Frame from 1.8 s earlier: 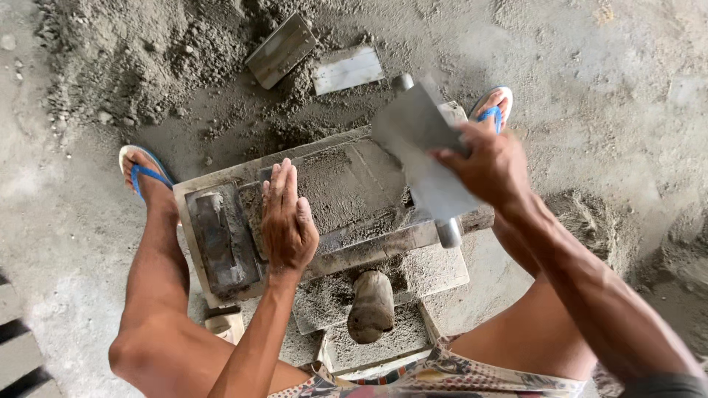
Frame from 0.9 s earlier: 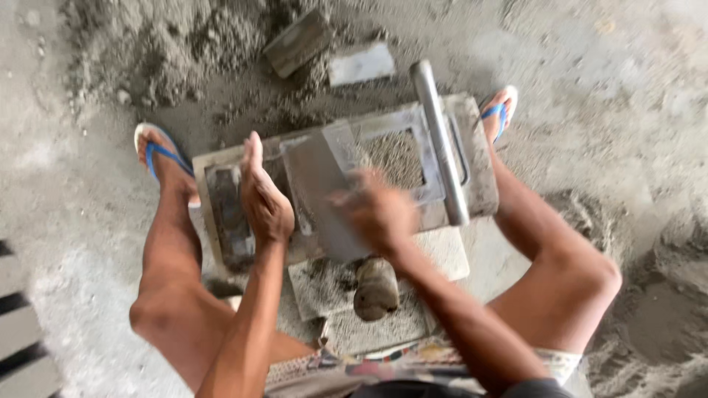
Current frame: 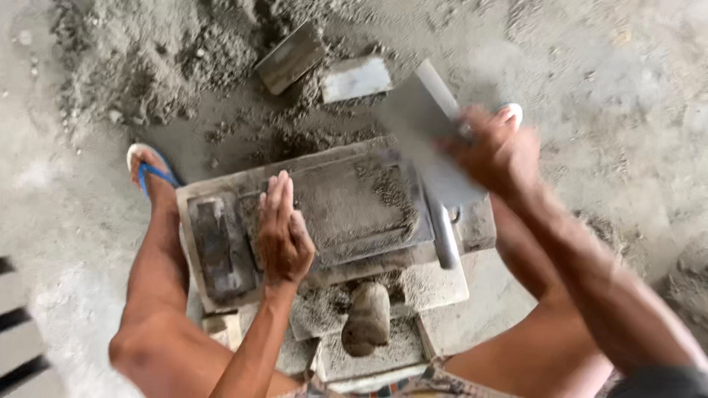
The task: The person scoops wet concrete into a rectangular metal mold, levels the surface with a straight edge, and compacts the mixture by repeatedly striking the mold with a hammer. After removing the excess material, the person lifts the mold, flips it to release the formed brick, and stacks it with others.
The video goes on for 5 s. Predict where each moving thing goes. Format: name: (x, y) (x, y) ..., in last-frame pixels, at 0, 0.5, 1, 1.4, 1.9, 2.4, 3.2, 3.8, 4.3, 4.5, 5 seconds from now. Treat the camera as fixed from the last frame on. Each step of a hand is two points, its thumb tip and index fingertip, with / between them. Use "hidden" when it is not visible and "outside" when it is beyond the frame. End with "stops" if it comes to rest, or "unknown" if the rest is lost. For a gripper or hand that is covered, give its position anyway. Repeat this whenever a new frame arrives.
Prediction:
wide steel scraper blade: (431, 133) (369, 175) (397, 202) (380, 204) (392, 152) (523, 170) (539, 114) (637, 269) (629, 275) stops
left hand: (294, 221)/(291, 186) (285, 222)/(284, 187) (195, 251)/(196, 204) (281, 227)/(277, 193) (287, 226)/(282, 190) (334, 205)/(339, 167) (469, 139)/(476, 113) (639, 249)/(625, 245) (582, 223)/(591, 213) (491, 223)/(494, 206) (215, 239)/(207, 214)
right hand: (428, 161)/(446, 139) (376, 192)/(398, 167) (380, 218)/(406, 204) (380, 218)/(407, 182) (416, 160)/(430, 140) (510, 193)/(534, 200) (535, 121)/(551, 121) (620, 294)/(629, 291) (671, 239)/(655, 246) (546, 231)/(546, 213) (334, 241)/(316, 226)

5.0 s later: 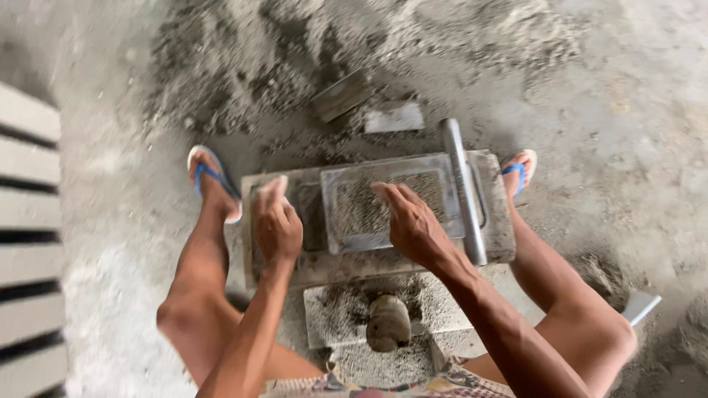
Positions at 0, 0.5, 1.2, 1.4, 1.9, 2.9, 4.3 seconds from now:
metal press lid with handle: (265, 230) (265, 230) (392, 205) (391, 204) (389, 204) stops
steel pipe: (464, 191) (464, 191) (462, 193) (463, 191) (468, 208) (407, 218) (415, 233)
left hand: (290, 207)/(287, 186) (286, 217)/(259, 228) (419, 221)/(399, 196) (417, 221)/(398, 195) (419, 221)/(405, 186) (375, 246)/(358, 193) (374, 245)/(358, 193)
right hand: (389, 215)/(376, 203) (440, 216)/(434, 207) (487, 212)/(475, 223) (486, 211)/(474, 221) (487, 237)/(483, 227) (398, 204)/(396, 222) (400, 216)/(398, 241)

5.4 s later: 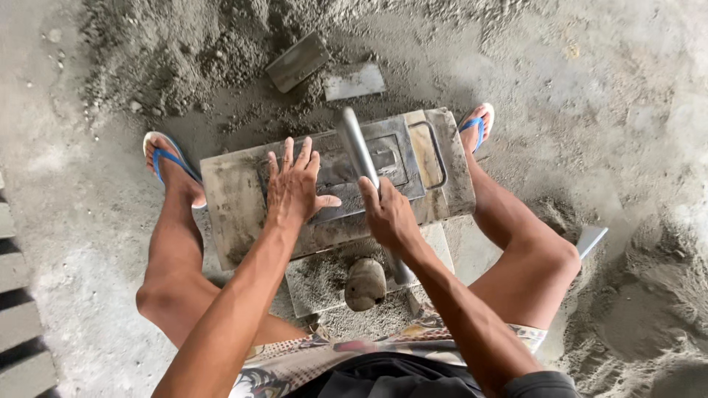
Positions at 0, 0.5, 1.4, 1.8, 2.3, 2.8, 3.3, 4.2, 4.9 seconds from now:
rectangular metal brick mold with side handles: (352, 171) (352, 171) (362, 216) (339, 122) (377, 291) (373, 273) (363, 273) stops
metal press lid with handle: (352, 170) (352, 170) (363, 216) (340, 122) (376, 299) (382, 312) (382, 312) (380, 299) (243, 195)
steel pipe: (376, 196) (458, 178) (446, 161) stops
gray concrete brick: hidden hidden (363, 219) (340, 127) (375, 296) stops
left hand: (341, 207)/(316, 159) (283, 158)/(265, 150) (271, 215)/(281, 225) (250, 138)/(258, 149) (297, 259)/(297, 274) (308, 273)/(313, 281) (307, 275)/(309, 284) (398, 324)/(378, 287) (255, 203)/(225, 205)
right hand: (364, 184)/(366, 206) (446, 160)/(449, 185) (422, 153)/(418, 152) (401, 70)/(395, 78) (464, 256)/(457, 256) (437, 242)/(428, 254) (440, 247)/(436, 246) (426, 309)/(422, 277) (253, 183)/(237, 170)

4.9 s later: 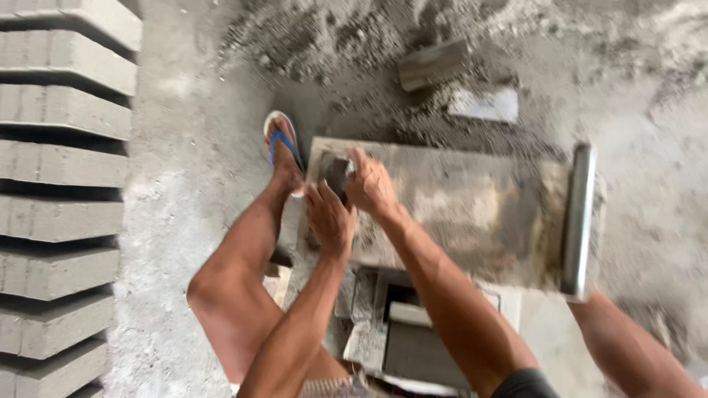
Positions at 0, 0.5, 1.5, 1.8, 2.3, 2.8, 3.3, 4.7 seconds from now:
gray concrete brick: (426, 345) (426, 345) (421, 210) hidden hidden hidden hidden outside
dark rectangular base plate: hidden hidden (419, 214) hidden hidden hidden hidden outside
left hand: (352, 199)/(325, 191) (373, 289)/(386, 301) (285, 161)/(334, 180) unknown
right hand: (360, 180)/(349, 161) (567, 335)/(537, 324) (549, 144)/(474, 178) unknown

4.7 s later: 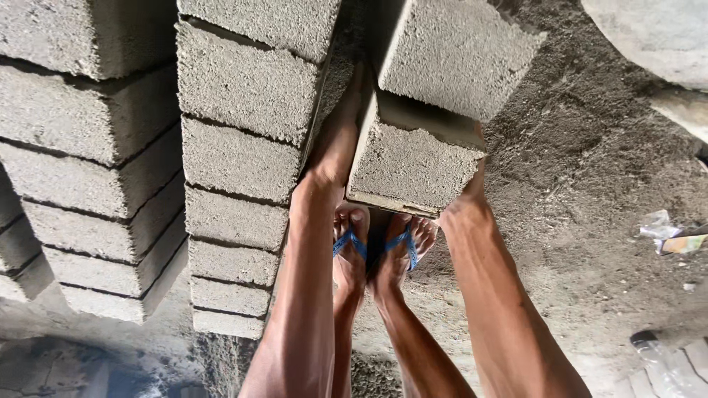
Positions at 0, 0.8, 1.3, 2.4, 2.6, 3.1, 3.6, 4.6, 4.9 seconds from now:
gray concrete brick: (415, 166) (409, 136) (399, 136) (399, 136) hidden hidden hidden hidden hidden
dark rectangular base plate: (395, 206) (409, 188) (419, 186) hidden outside outside outside outside outside
left hand: (360, 70)/(366, 72) (351, 55)/(361, 63) (344, 110)/(352, 106) outside outside outside outside outside outside
right hand: (474, 240)/(482, 247) (415, 164)/(427, 133) (401, 176)/(412, 168) unknown

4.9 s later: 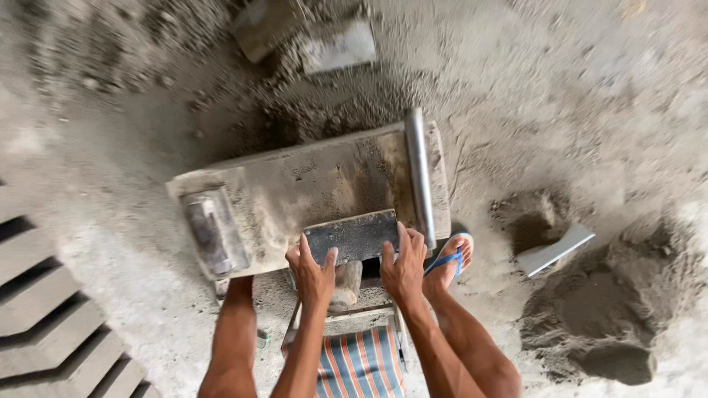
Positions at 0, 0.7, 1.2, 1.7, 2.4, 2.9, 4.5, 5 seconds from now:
rectangular metal brick mold with side handles: (356, 276) (356, 276) (356, 276) (356, 276) (356, 276) (353, 282) (337, 194) (337, 194)
dark rectangular base plate: (352, 238) (328, 199) (329, 206) (332, 202) (332, 202) (332, 202) hidden hidden
left hand: (336, 257)/(304, 244) (309, 211)/(273, 195) (313, 223)/(277, 208) (300, 252)/(295, 254) (296, 263)/(289, 268) (286, 290)/(286, 288) (279, 280)/(267, 234) (246, 56)/(228, 28)
right hand: (388, 251)/(399, 230) (356, 204)/(366, 185) (352, 223)/(366, 204) (381, 243)/(387, 250) (409, 255)/(416, 244) (414, 269)/(413, 277) (341, 293)/(316, 245) (366, 62)/(362, 55)

